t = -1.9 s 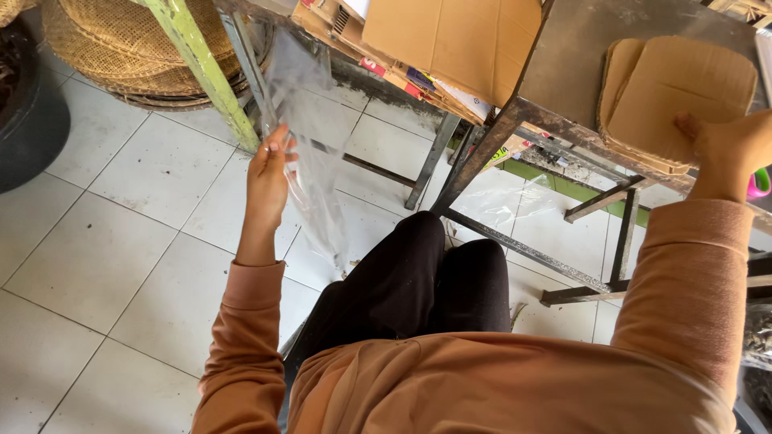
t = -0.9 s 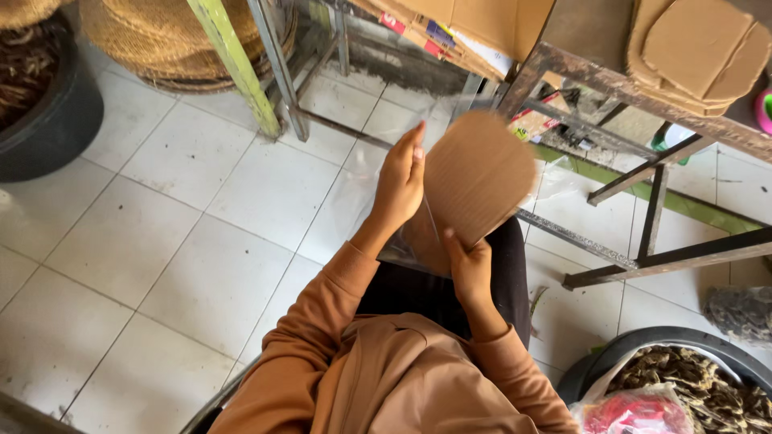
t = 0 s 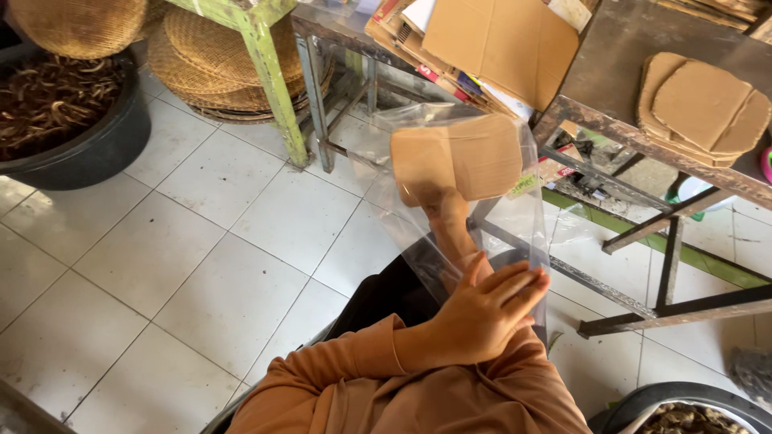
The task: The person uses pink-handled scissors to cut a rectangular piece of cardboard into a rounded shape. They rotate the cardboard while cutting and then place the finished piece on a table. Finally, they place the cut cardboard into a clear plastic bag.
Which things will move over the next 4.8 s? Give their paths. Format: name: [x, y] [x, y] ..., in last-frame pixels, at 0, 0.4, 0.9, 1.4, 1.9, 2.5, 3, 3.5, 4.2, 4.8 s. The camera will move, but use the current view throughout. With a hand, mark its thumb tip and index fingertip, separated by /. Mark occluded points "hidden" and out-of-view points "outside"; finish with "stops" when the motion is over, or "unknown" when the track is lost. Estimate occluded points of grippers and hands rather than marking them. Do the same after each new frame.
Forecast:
clear plastic bag: [458, 211] [413, 205] [432, 210] [470, 202] [490, 218] [500, 234] [491, 282] [452, 250] [478, 257] [475, 240]
rounded cardboard piece: [456, 159] [402, 154] [392, 147] [435, 121] [454, 124] [462, 136] [456, 179] [638, 377] outside outside
rounded cardboard piece: [701, 104] [701, 104] [701, 104] [701, 104] [701, 104] [701, 104] [701, 104] [701, 104] [701, 104] outside
left hand: [530, 321]/[542, 278] [513, 313]/[518, 271] [505, 336]/[516, 293] [523, 380]/[538, 339] [516, 402]/[543, 366] [505, 391]/[531, 352] [474, 220]/[452, 159] [365, 156]/[371, 165] [377, 172]/[386, 186] [377, 172]/[386, 186]
right hand: [444, 185]/[445, 176] [427, 166]/[427, 163] [408, 175]/[425, 170] [407, 164]/[433, 147] [408, 146]/[464, 109] [472, 139]/[531, 123] [490, 199]/[488, 189] [656, 426]/[645, 387] outside outside

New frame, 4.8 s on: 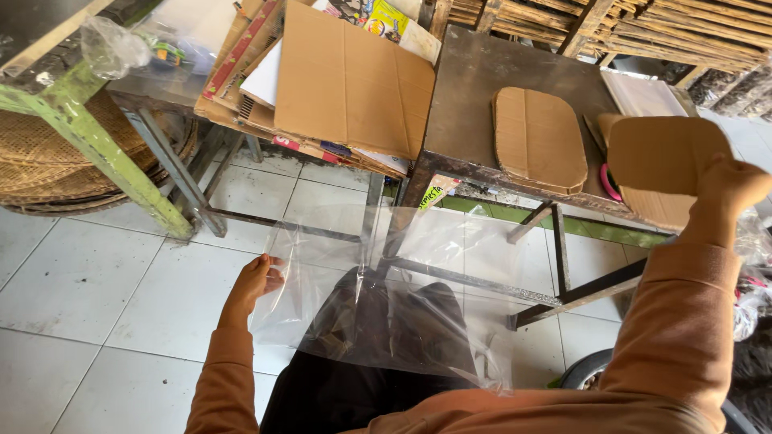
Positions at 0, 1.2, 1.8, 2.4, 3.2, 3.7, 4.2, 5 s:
clear plastic bag: [392, 295] [396, 300] [392, 290] [435, 315] [377, 277] [388, 299] [384, 322] [398, 310]
rounded cardboard piece: [666, 154] [621, 171] stops
rounded cardboard piece: [539, 136] [536, 132] [616, 291] [400, 281] [349, 236] [334, 218] [294, 244] [341, 244]
left hand: [266, 253]/[282, 264] [279, 250]/[292, 262] [270, 250]/[284, 261] [336, 238]/[334, 228] [440, 382]/[458, 352] outside/[477, 413] outside outside
right hand: [724, 158]/[719, 170] [564, 135]/[572, 134] [608, 347]/[607, 342] [422, 309]/[428, 288] [360, 282]/[363, 266] [341, 227]/[350, 218] [300, 282]/[303, 236] [326, 250]/[325, 213]

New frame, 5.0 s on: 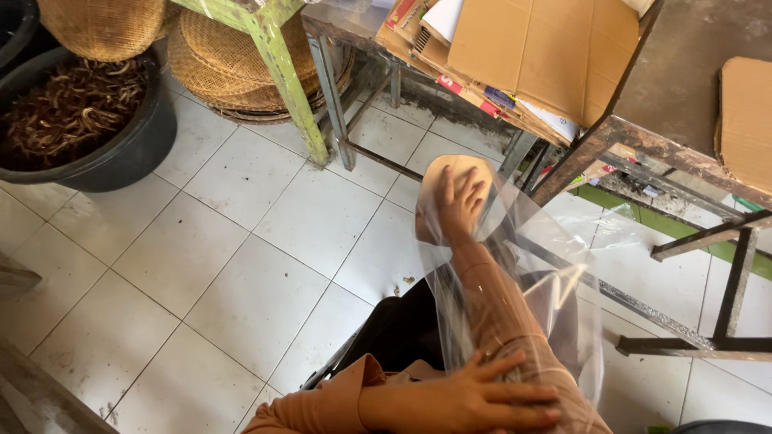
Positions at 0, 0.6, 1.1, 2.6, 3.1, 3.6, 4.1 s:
clear plastic bag: [507, 277] [495, 278] [480, 286] [504, 276] [352, 262] [437, 293] [514, 256]
rounded cardboard piece: [454, 198] [450, 176] [424, 223] [435, 180] [462, 196] [501, 250] [492, 271]
left hand: outside/[544, 417] outside/[582, 427] [555, 398]/[588, 372] [418, 185]/[410, 179] [446, 224]/[445, 227] [494, 262]/[494, 260] [476, 250]/[468, 244]
right hand: [438, 200]/[449, 162] [443, 160]/[493, 145] [431, 236]/[456, 191] [547, 391]/[553, 362] [747, 406]/outside outside/[608, 344] [646, 334]/[629, 321]

